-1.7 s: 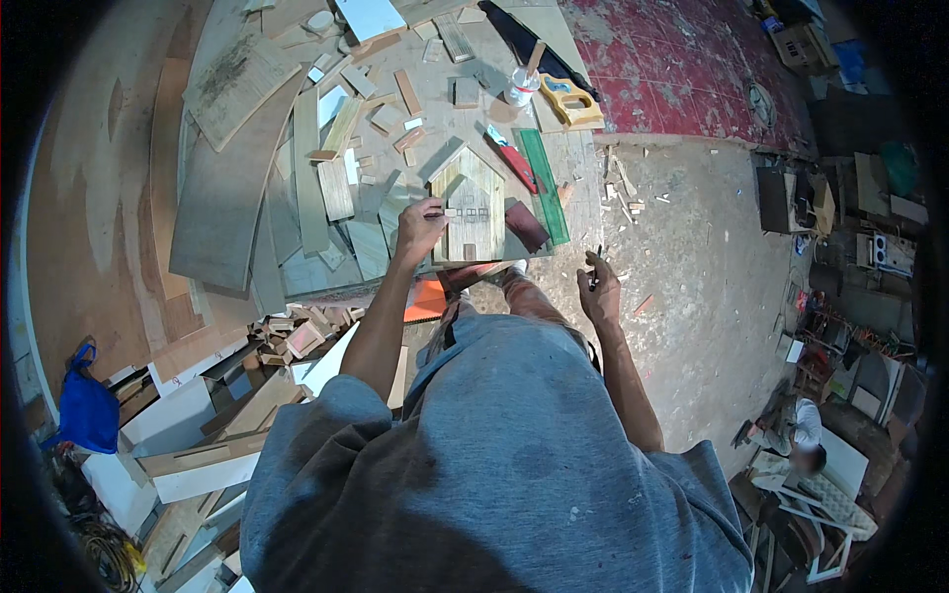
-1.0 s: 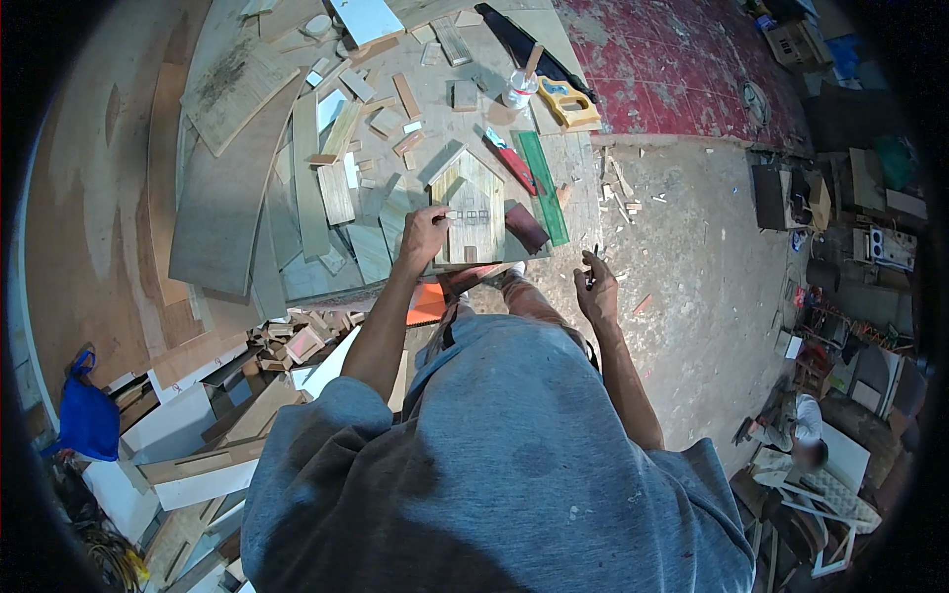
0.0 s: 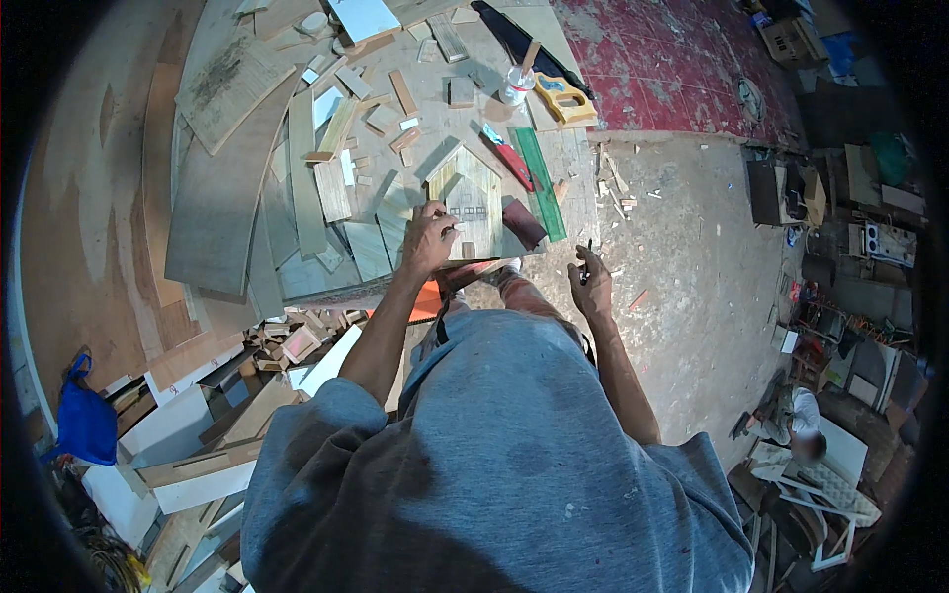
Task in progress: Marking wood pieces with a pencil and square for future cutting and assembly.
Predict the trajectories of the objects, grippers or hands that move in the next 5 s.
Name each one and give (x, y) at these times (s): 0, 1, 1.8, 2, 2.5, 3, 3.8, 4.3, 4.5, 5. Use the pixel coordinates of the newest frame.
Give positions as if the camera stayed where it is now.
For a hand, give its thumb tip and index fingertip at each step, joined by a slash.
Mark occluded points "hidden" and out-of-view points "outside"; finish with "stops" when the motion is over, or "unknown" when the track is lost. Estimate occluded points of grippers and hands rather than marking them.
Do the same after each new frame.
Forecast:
black pencil: (587, 259) (582, 259) (583, 259) (583, 258) (580, 257) (579, 250) (569, 239) (570, 242) (571, 244) (491, 241)
right hand: (571, 266)/(578, 246) (567, 265)/(575, 245) (568, 265)/(575, 245) (567, 265)/(575, 245) (566, 264)/(573, 243) (565, 258)/(571, 237) (554, 247)/(559, 225) (556, 249)/(560, 228) (556, 249)/(560, 230) (492, 261)/(483, 243)

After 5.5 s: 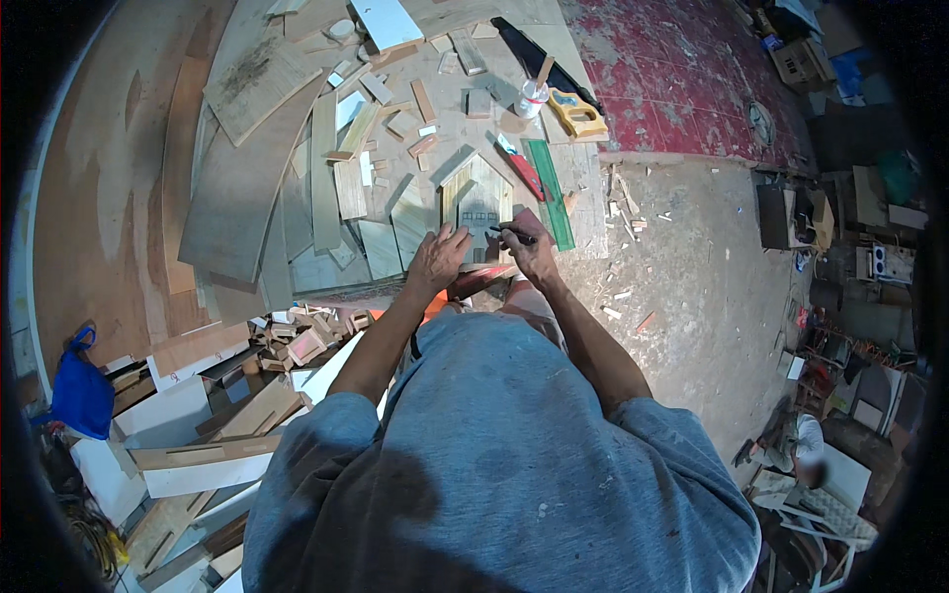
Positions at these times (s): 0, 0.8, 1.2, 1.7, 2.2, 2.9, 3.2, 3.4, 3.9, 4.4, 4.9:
black pencil: (510, 233) (484, 229) (483, 230) (482, 227) (481, 227) (482, 230) (489, 221) stops
right hand: (502, 232)/(500, 228) (477, 235)/(477, 217) (474, 236)/(476, 221) (476, 236)/(479, 221) (476, 237)/(477, 218) (475, 241)/(477, 219) (484, 216)/(483, 219) stops

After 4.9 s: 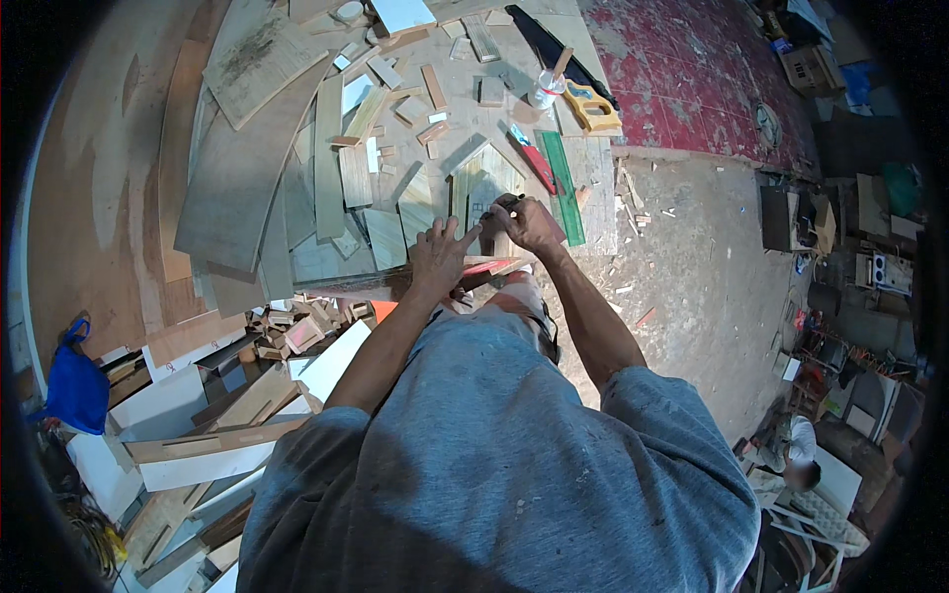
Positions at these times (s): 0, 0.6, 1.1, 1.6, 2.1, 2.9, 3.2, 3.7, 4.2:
black pencil: (503, 208) (509, 228) (507, 230) (496, 242) (495, 241) (480, 232) (471, 234) (473, 233) (503, 256)
left hand: (458, 258)/(476, 228) (454, 255)/(476, 226) (455, 255)/(476, 224) (457, 231)/(475, 223) (451, 230)/(476, 219) (453, 225)/(479, 220) (454, 223)/(481, 223) (455, 221)/(479, 221) (462, 224)/(479, 223)
right hand: (493, 208)/(495, 209) (498, 228)/(498, 222) (499, 229)/(498, 223) (491, 244)/(491, 232) (486, 243)/(486, 232) (478, 253)/(478, 234) (466, 261)/(468, 247) (465, 261)/(467, 247) (500, 266)/(503, 252)

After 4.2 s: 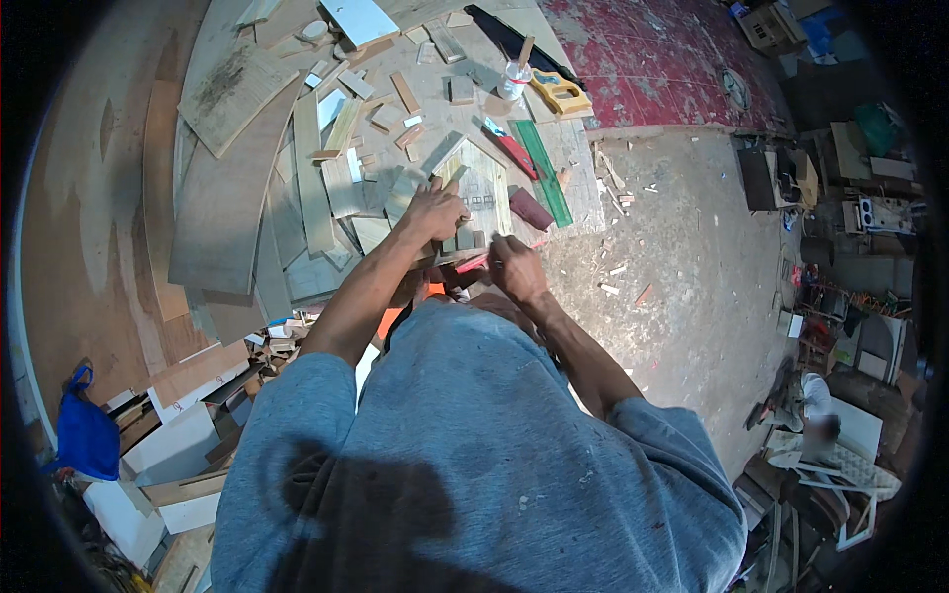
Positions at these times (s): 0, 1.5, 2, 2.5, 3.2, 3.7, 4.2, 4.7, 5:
black pencil: (494, 246) (506, 200) (492, 198) (491, 200) (489, 201) (503, 193) (499, 193) (495, 194) (490, 200)
left hand: (449, 221)/(465, 218) (455, 236)/(458, 221) (457, 243)/(459, 226) (455, 243)/(459, 228) (460, 246)/(472, 219) (464, 241)/(476, 218) (463, 244)/(476, 218) stops
right hand: (492, 256)/(494, 242) (503, 220)/(502, 204) (488, 222)/(485, 215) (485, 223)/(482, 215) (494, 217)/(491, 207) (491, 192)/(493, 206) (490, 192)/(489, 201) (485, 200)/(485, 202) (493, 219)/(488, 207)

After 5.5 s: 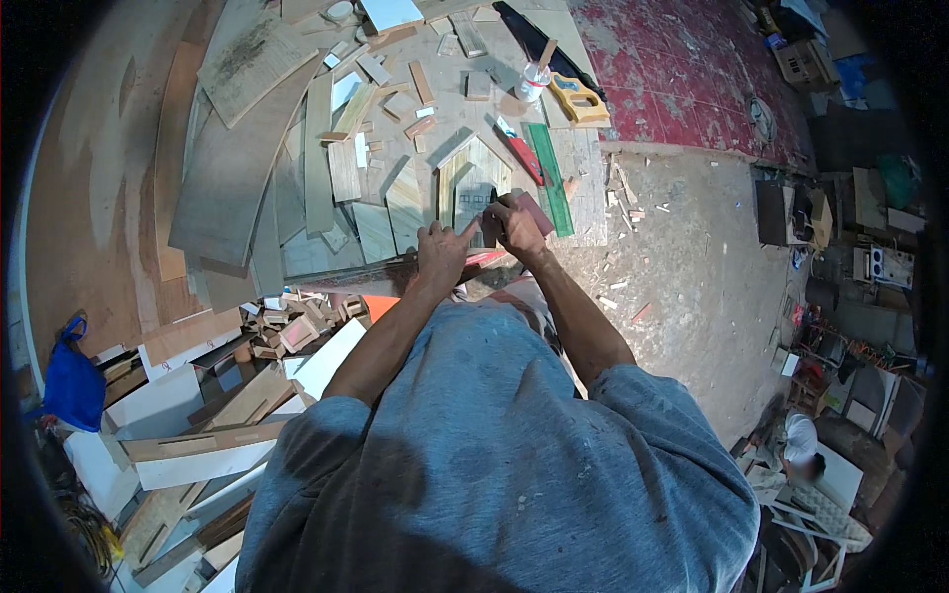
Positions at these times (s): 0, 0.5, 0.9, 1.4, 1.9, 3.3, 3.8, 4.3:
black pencil: (494, 202) (493, 202) (516, 198) (501, 192) (494, 190) (515, 200) stops
right hand: (489, 223)/(487, 213) (488, 224)/(486, 215) (504, 197)/(501, 197) (489, 199)/(489, 207) (487, 200)/(491, 201) (505, 192)/(501, 195) (489, 200)/(488, 208) (495, 202)/(497, 206)

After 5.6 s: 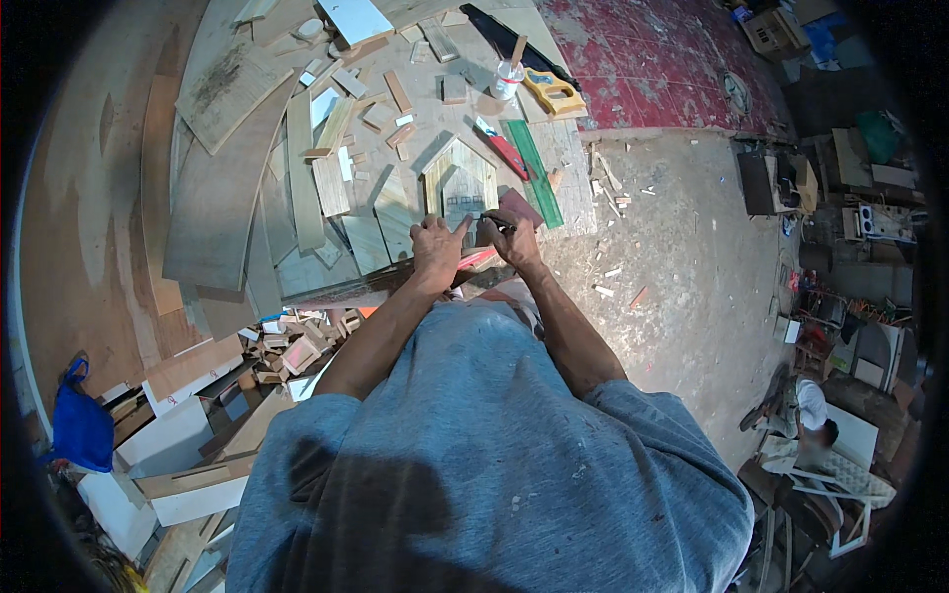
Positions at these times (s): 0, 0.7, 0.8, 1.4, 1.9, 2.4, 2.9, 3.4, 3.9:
black pencil: (498, 221) (499, 226) (494, 230) (489, 230) (505, 229) (492, 227) (465, 178) (456, 188) (459, 184)
left hand: (451, 240)/(466, 219) (450, 233)/(466, 218) (449, 230)/(467, 217) (441, 233)/(463, 218) (450, 229)/(464, 222) (464, 244)/(469, 219) (474, 248)/(472, 229) stops
right hand: (487, 223)/(487, 218) (490, 229)/(490, 221) (486, 233)/(487, 224) (481, 231)/(481, 224) (492, 225)/(492, 215) (490, 233)/(483, 214) (460, 190)/(469, 198) (456, 209)/(462, 205) (457, 203)/(465, 200)

